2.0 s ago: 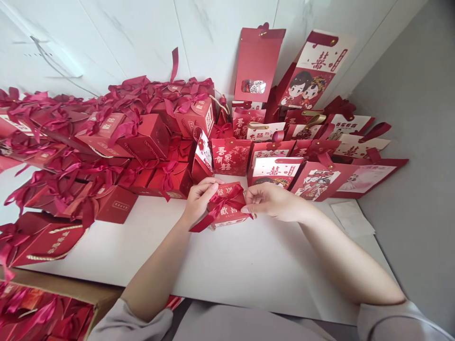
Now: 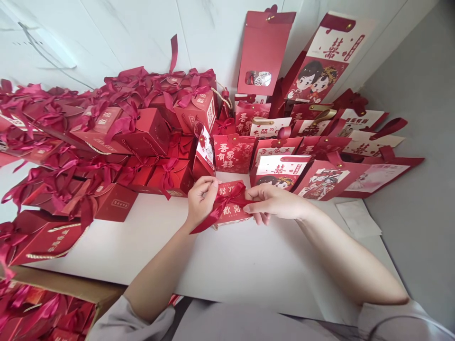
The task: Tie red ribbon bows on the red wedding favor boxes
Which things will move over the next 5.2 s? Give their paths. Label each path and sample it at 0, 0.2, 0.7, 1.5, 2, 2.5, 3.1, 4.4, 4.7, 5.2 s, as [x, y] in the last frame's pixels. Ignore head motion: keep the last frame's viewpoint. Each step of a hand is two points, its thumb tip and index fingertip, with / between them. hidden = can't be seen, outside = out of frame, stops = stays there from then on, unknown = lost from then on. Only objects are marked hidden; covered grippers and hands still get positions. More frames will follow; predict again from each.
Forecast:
left hand: [217, 182]/[221, 194] [217, 181]/[220, 195] [221, 184]/[213, 202] [222, 184]/[214, 202] [222, 182]/[221, 200] [218, 178]/[223, 186] [225, 189]/[216, 205] [225, 187]/[229, 200] [220, 185]/[219, 206] [219, 186]/[216, 200]
right hand: [242, 213]/[254, 212] [243, 210]/[255, 213] [240, 206]/[256, 213] [241, 208]/[250, 209] [242, 211]/[252, 211] [244, 211]/[259, 214] [245, 206]/[259, 216] [231, 206]/[230, 199] [229, 206]/[228, 207] [233, 203]/[230, 198]

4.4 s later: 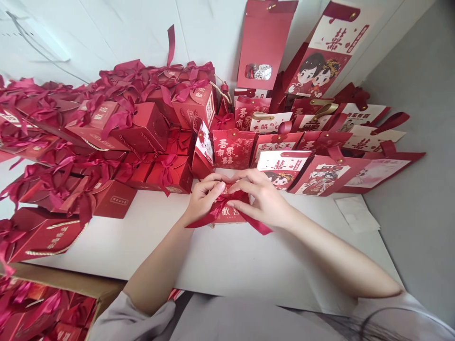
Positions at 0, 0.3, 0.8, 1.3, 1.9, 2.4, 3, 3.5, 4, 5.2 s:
red wedding favor box with ribbon bow: [230, 204] [229, 204] [227, 205] [226, 205] [226, 205] [224, 204] [224, 198] [229, 203] [229, 212] [238, 200]
left hand: [224, 183]/[229, 196] [220, 181]/[218, 202] [218, 182]/[216, 196] [203, 192]/[213, 190] [215, 188]/[212, 197] [218, 184]/[208, 198] [212, 183]/[202, 197] [211, 178]/[210, 185] [212, 202]/[201, 229] [226, 200]/[223, 197]
right hand: [231, 202]/[229, 195] [228, 202]/[227, 203] [232, 198]/[229, 194] [243, 183]/[235, 190] [240, 182]/[255, 197] [238, 192]/[248, 206] [239, 192]/[252, 204] [245, 180]/[253, 197] [239, 184]/[254, 199] [225, 231]/[231, 229]

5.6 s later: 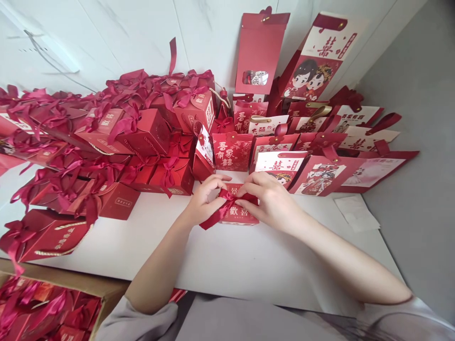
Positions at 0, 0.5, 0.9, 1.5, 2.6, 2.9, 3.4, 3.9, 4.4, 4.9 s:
red wedding favor box with ribbon bow: [237, 204] [233, 204] [233, 202] [234, 202] [238, 201] [236, 199] [235, 191] stops
left hand: [224, 196]/[226, 196] [217, 193]/[214, 194] [219, 190]/[215, 198] [220, 190]/[218, 195] [227, 187]/[214, 200] [221, 183]/[208, 197] [217, 183]/[206, 196] [215, 180]/[204, 195] [215, 182]/[202, 194] [230, 192]/[234, 184]
right hand: [240, 199]/[241, 198] [238, 201]/[239, 203] [239, 199]/[240, 200] [240, 198]/[240, 199] [251, 194]/[258, 204] [247, 189]/[258, 201] [247, 180]/[259, 192] [248, 177]/[263, 187] [248, 181]/[260, 194] [247, 176]/[255, 184]

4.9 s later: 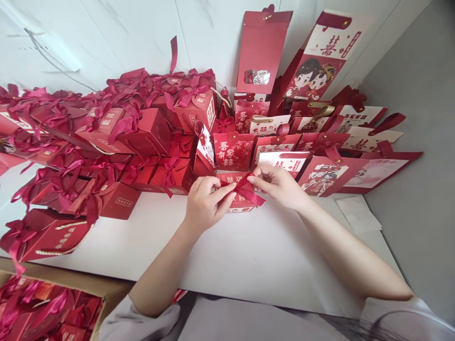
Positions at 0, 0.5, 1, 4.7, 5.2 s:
red wedding favor box with ribbon bow: [235, 191] [236, 194] [235, 193] [226, 149] [235, 135]
left hand: [230, 193]/[235, 185] [222, 185]/[217, 184] [222, 183]/[212, 196] [215, 181]/[204, 112] [225, 165]/[214, 82]
right hand: [248, 177]/[256, 184] [250, 176]/[250, 170] [217, 231]/[219, 222] unknown

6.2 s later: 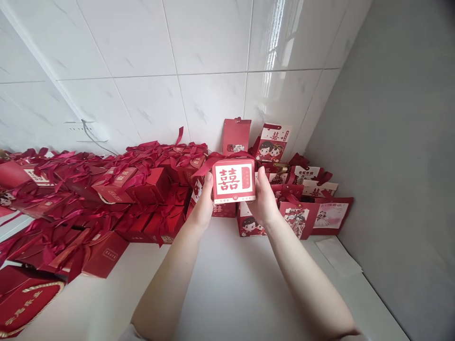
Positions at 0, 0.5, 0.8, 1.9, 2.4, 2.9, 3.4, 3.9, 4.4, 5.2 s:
red wedding favor box with ribbon bow: [234, 180] [238, 172] [234, 175] [222, 169] [223, 170] [210, 170] [226, 175] [227, 181] [228, 180] [229, 176]
left hand: [208, 172]/[227, 169] [197, 169]/[201, 152] [236, 190]/[217, 155] unknown
right hand: [259, 165]/[231, 165] [255, 165]/[242, 167] [253, 167]/[235, 170] [243, 175]/[241, 155] [235, 182]/[251, 157] [246, 182]/[254, 157] [251, 168]/[232, 168] [252, 166]/[231, 177] [252, 165]/[232, 176] [253, 169]/[239, 173]

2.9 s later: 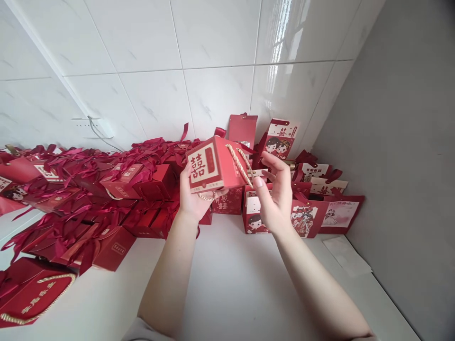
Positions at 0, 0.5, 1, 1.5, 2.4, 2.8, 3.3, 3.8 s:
red wedding favor box with ribbon bow: [217, 166] [233, 171] [234, 177] [234, 176] [236, 172] [245, 180] [239, 196] [224, 169]
left hand: [191, 163]/[210, 160] [214, 168]/[237, 167] [220, 171]/[239, 169] [221, 172]/[242, 170] [236, 198]/[217, 159] [242, 201]/[226, 155] [218, 212]/[224, 187] [224, 177]/[226, 166]
right hand: [256, 178]/[264, 152] [260, 163]/[240, 164] [260, 161]/[238, 173] [260, 160]/[238, 172] [261, 165]/[246, 169] [262, 166]/[254, 169] unknown

